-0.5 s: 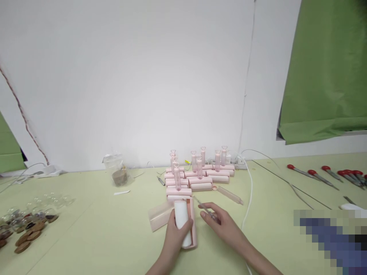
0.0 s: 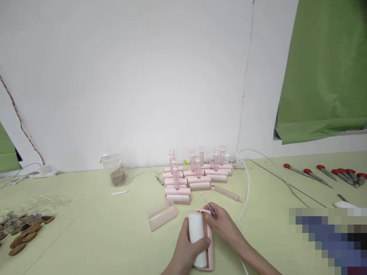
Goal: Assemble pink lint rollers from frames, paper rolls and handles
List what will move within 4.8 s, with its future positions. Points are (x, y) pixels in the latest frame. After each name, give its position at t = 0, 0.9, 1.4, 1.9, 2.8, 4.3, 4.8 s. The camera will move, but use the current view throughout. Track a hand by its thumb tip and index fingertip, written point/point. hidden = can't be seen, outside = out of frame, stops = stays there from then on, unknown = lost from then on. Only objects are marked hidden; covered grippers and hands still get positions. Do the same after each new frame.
small metal screwdriver: (209, 206) (200, 204) (222, 195) (179, 209) (179, 217) hidden hidden
white paper roll: (198, 238) (201, 245) (173, 213) (151, 208) (154, 211) (164, 201) (164, 205)
pink roller frame: (210, 243) (217, 250) (209, 221) (213, 222) stops
left hand: (210, 238)/(201, 225) (211, 250)/(206, 226) (185, 208)/(176, 202) (154, 210)/(154, 194) (153, 214)/(156, 199) (170, 206)/(169, 192) (165, 212)/(167, 197)
right hand: (204, 212)/(205, 216) (208, 222)/(211, 221) (215, 199)/(224, 206) (181, 210)/(175, 205) (181, 216)/(176, 217) (171, 199)/(171, 207) unknown

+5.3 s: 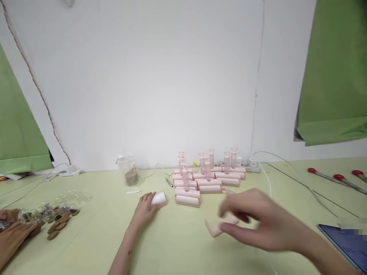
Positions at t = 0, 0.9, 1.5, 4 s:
translucent pink roller cover: (160, 205) (151, 206) stops
white paper roll: (188, 200) (196, 215) (193, 207) (179, 221)
pink roller frame: (188, 193) (196, 207) (202, 207) (187, 218)
translucent pink roller cover: hidden (197, 219) (181, 209) (177, 204)
translucent pink roller handle: (186, 180) (193, 190) (215, 191) (206, 209)
left hand: (154, 203)/(155, 192) (193, 220)/(187, 200) (179, 198)/(175, 190) (187, 215)/(191, 207)
right hand: (226, 206)/(222, 200) (194, 195)/(198, 187) (220, 183)/(216, 179) (243, 188)/(249, 200)

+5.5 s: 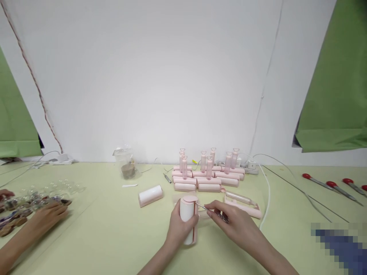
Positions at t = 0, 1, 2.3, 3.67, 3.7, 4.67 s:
small metal screwdriver: (211, 212) (208, 217) (176, 241) (192, 195) (192, 195) (208, 170)
white paper roll: (187, 220) (190, 223) (163, 190) (173, 196) (173, 196) (187, 192)
pink roller frame: (196, 222) (202, 226) (227, 227) stops
translucent pink roller handle: (204, 215) hidden (236, 216) stops
left hand: (195, 214)/(193, 205) (203, 215)/(194, 206) (170, 187)/(162, 183) (175, 199)/(173, 187) (175, 199)/(173, 187) (189, 198)/(187, 184)
right hand: (209, 210)/(206, 212) (204, 213)/(197, 198) (181, 259)/(172, 243) (194, 197)/(189, 203) (194, 197)/(189, 203) (216, 176)/(207, 173)

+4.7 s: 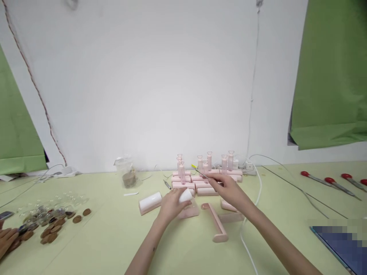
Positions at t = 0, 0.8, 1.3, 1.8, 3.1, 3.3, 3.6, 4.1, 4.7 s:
small metal screwdriver: (202, 174) (213, 217) (199, 241) (212, 255) (225, 201) (207, 167) (212, 169) (217, 198) (231, 190)
white paper roll: (184, 197) (162, 209) (162, 209) (162, 209) (154, 206) (152, 205) (146, 207) stops
pink roller frame: (216, 222) (207, 223) (193, 239) (188, 240) (227, 222) (227, 217) stops
translucent pink roller cover: (188, 212) (188, 212) (188, 212) (188, 212) (159, 213) (155, 211) (147, 214) stops
translucent pink roller handle: (231, 218) (219, 221) (204, 244) (216, 256) (241, 220) (245, 214) stops
white paper roll: (206, 191) (206, 191) (206, 191) (206, 191) (206, 191) (206, 191) (205, 188) (193, 221) (191, 197)
pink roller frame: (205, 185) (205, 185) (205, 185) (205, 185) (205, 185) (205, 185) (203, 182) (198, 214) (197, 192)
translucent pink roller cover: hidden hidden hidden hidden hidden hidden (205, 191) (191, 224) (181, 208)
translucent pink roller handle: (206, 170) (206, 170) (206, 170) (206, 170) (206, 170) (205, 172) (216, 171) (205, 196) (216, 190)
left hand: (187, 202)/(185, 189) (192, 208)/(191, 211) (195, 216)/(199, 230) (195, 221)/(196, 241) (157, 213)/(160, 196) (153, 213)/(153, 196) (159, 206)/(154, 189) (190, 209)/(189, 199) (190, 221)/(174, 192)
right hand: (209, 179)/(202, 177) (225, 226)/(219, 222) (215, 245)/(208, 243) (221, 262)/(208, 257) (220, 200)/(219, 201) (205, 173)/(208, 169) (208, 173)/(208, 172) (209, 198)/(207, 197) (222, 187)/(218, 187)

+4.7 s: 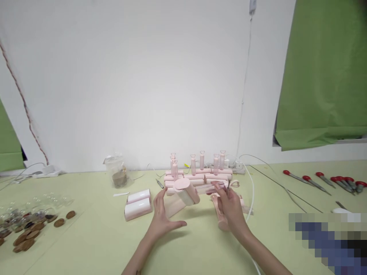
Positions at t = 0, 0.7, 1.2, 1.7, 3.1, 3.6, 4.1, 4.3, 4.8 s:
small metal screwdriver: (224, 188) (217, 194) (213, 198) (232, 189) (209, 195) (234, 181) (217, 184) (193, 206) (195, 211)
white paper roll: (185, 196) (164, 214) (166, 226) (173, 227) (183, 231) (179, 227) (177, 224) (177, 223) (185, 229)
pink roller frame: (190, 191) (171, 208) (176, 221) (182, 226) (192, 224) (188, 224) (184, 222) (184, 222) (192, 231)
translucent pink roller handle: (209, 188) (192, 201) (196, 212) (200, 220) (203, 213) (233, 184) (227, 189) (223, 191) (223, 191)
left hand: (182, 220)/(167, 191) (179, 211)/(176, 208) (180, 222)/(181, 213) (184, 219)/(186, 214) (190, 222)/(189, 210) (186, 214)/(189, 214) (185, 216)/(181, 209) (185, 215)/(181, 207) (195, 223)/(191, 218)

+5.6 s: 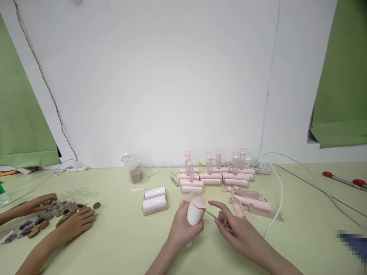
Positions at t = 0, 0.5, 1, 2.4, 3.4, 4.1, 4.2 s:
small metal screwdriver: (217, 218) (214, 220) (215, 212) (199, 204) (203, 173) (217, 164) (224, 159)
white paper roll: (194, 215) (200, 220) (199, 214) (184, 208) (191, 190) (182, 183) (180, 182)
pink roller frame: (201, 209) (206, 213) (207, 209) hidden (224, 213) stops
left hand: (200, 217)/(200, 207) (207, 225)/(207, 210) (208, 215)/(203, 208) (193, 205)/(190, 198) (197, 194)/(194, 182) (188, 185)/(180, 174) (186, 185)/(179, 173)
right hand: (218, 218)/(208, 201) (213, 220)/(205, 205) (211, 215)/(205, 199) (203, 205)/(199, 207) (205, 174)/(208, 177) (223, 160)/(214, 163) (237, 155)/(227, 158)

